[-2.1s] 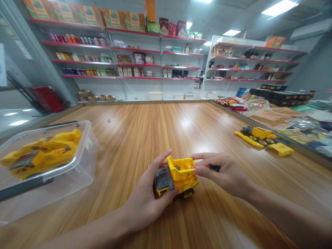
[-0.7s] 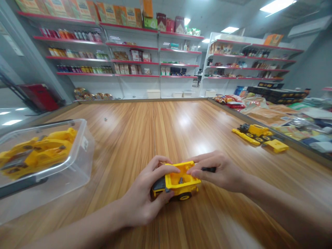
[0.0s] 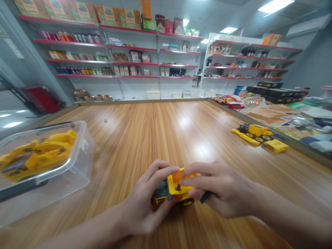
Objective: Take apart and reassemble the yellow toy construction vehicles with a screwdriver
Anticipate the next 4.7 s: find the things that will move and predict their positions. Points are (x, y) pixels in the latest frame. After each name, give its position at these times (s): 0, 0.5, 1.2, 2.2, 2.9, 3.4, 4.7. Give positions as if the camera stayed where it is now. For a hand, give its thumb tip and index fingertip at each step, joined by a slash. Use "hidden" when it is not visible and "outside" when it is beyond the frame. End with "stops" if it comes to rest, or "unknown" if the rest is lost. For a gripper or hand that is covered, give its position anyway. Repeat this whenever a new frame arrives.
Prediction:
yellow toy dump truck: (174, 188) (177, 188) (176, 188) (166, 174) (172, 188) (171, 196) (171, 202)
black screwdriver: (205, 196) (203, 191) (203, 187) (210, 166) (206, 167) (205, 174) (209, 199)
small gray screw: (178, 187) hidden hidden (191, 168) (188, 170) hidden (190, 185)
left hand: (171, 199)/(181, 171) (173, 202)/(187, 183) (175, 204)/(184, 185) (166, 173)/(160, 161) (172, 185)/(176, 175) (169, 188)/(170, 187) (169, 192)/(173, 191)
right hand: (198, 189)/(185, 188) (194, 193)/(188, 190) (193, 191)/(189, 188) (191, 172)/(194, 168) (189, 172)/(192, 171) (189, 176)/(189, 176) (208, 186)/(198, 192)

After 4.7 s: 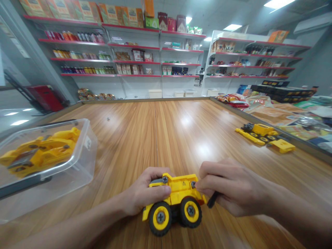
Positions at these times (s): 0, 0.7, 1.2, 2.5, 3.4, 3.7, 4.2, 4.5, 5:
black screwdriver: (213, 199) (214, 163) (207, 171) (199, 178) (198, 176) (199, 176) (199, 175) (199, 177) (201, 181)
right hand: (212, 186)/(202, 192) (205, 170)/(204, 163) (207, 178)/(200, 170) (209, 182)/(194, 171) (209, 178)/(196, 169) (209, 178)/(195, 168) (210, 177)/(194, 165) (208, 179)/(194, 168) (207, 185)/(195, 173)

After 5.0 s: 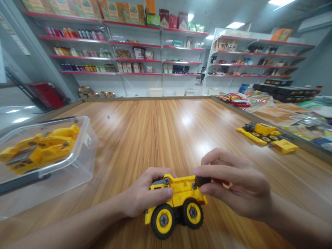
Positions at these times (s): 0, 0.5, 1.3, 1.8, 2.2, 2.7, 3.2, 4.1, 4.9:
yellow toy dump truck: (175, 203) (175, 204) (176, 204) (175, 204) (175, 204) (175, 205) (175, 182) (196, 182) (33, 155)
black screwdriver: (202, 181) (206, 181) (203, 181) (204, 182) (204, 182) (208, 172) (209, 155) hidden hidden
left hand: (176, 193)/(178, 192) (176, 194)/(177, 192) (175, 195)/(175, 194) (175, 194)/(176, 192) (175, 195)/(176, 193) (176, 195)/(178, 193) (168, 199)/(176, 189) (188, 202)/(198, 167) (2, 167)/(17, 164)
right hand: (208, 185)/(196, 173) (209, 187)/(198, 177) (210, 187)/(193, 172) (204, 188)/(195, 178) (202, 188)/(195, 178) (204, 175)/(201, 166) (203, 157)/(200, 155) (199, 154)/(198, 163) (174, 128)/(174, 126)

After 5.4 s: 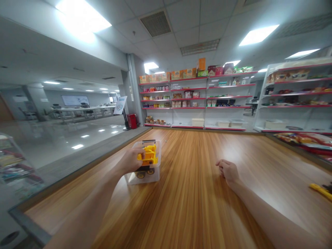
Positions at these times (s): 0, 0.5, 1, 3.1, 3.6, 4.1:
yellow toy dump truck: (146, 164) (143, 171) (141, 173) hidden hidden hidden
yellow toy excavator arm: (322, 192) (322, 192) (322, 192) (322, 192) (322, 192) outside
left hand: (148, 157)/(147, 155) (147, 160)/(146, 158) (147, 160)/(145, 159) (327, 180)/(323, 174) outside outside

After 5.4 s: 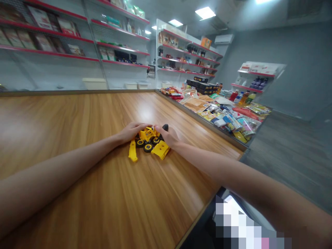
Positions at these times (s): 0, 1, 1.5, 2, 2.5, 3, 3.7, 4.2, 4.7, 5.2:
black screwdriver: (165, 128) (145, 137) (149, 137) (151, 135) (141, 148) (140, 153) (129, 177) (132, 163) (133, 175) (133, 173)
black toy chassis: hidden (106, 145) (106, 145) (106, 145) (106, 145) (106, 144) (53, 144) (76, 215) (83, 204) (86, 208)
black and yellow toy wheel: (148, 147) (131, 161) (116, 172) stops
yellow toy excavator arm: (133, 149) (64, 173) stops
pile of yellow and black toy parts: (149, 139) (117, 152) (116, 155) stops
right hand: (155, 126)/(153, 129) (131, 138)/(128, 137) (135, 136)/(131, 137) (138, 134)/(134, 137) (133, 148)/(126, 146) (130, 154)/(126, 155) (122, 175)/(118, 179) (120, 166)/(115, 161) (121, 177)/(120, 177) (122, 176)/(119, 174)

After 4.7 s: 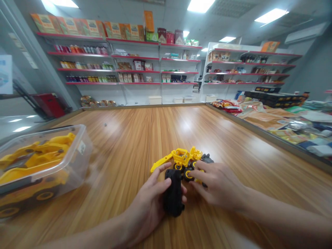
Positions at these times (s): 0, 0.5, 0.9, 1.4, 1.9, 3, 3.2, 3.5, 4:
black screwdriver: (205, 184) (204, 181) (203, 180) (207, 177) (211, 183) (207, 187) (207, 187) (209, 178) (205, 170)
black toy chassis: (173, 192) (176, 197) (176, 198) (183, 204) (183, 204) (181, 209) stops
black and yellow toy wheel: (189, 174) (189, 174) (190, 173) (188, 170) (184, 176) (181, 185) stops
left hand: (173, 181)/(175, 168) (175, 181)/(177, 178) (175, 183)/(179, 179) (178, 194)/(179, 178) (178, 193)/(181, 178) (176, 196)/(185, 178) (177, 190)/(186, 180) (177, 191)/(185, 184) (178, 192)/(186, 184)
right hand: (195, 181)/(192, 180) (194, 180)/(190, 178) (194, 178)/(189, 174) (192, 177)/(187, 171) (191, 184)/(185, 175) (189, 194)/(182, 182) (189, 195)/(182, 181) (197, 182)/(189, 167) (203, 173)/(199, 168)

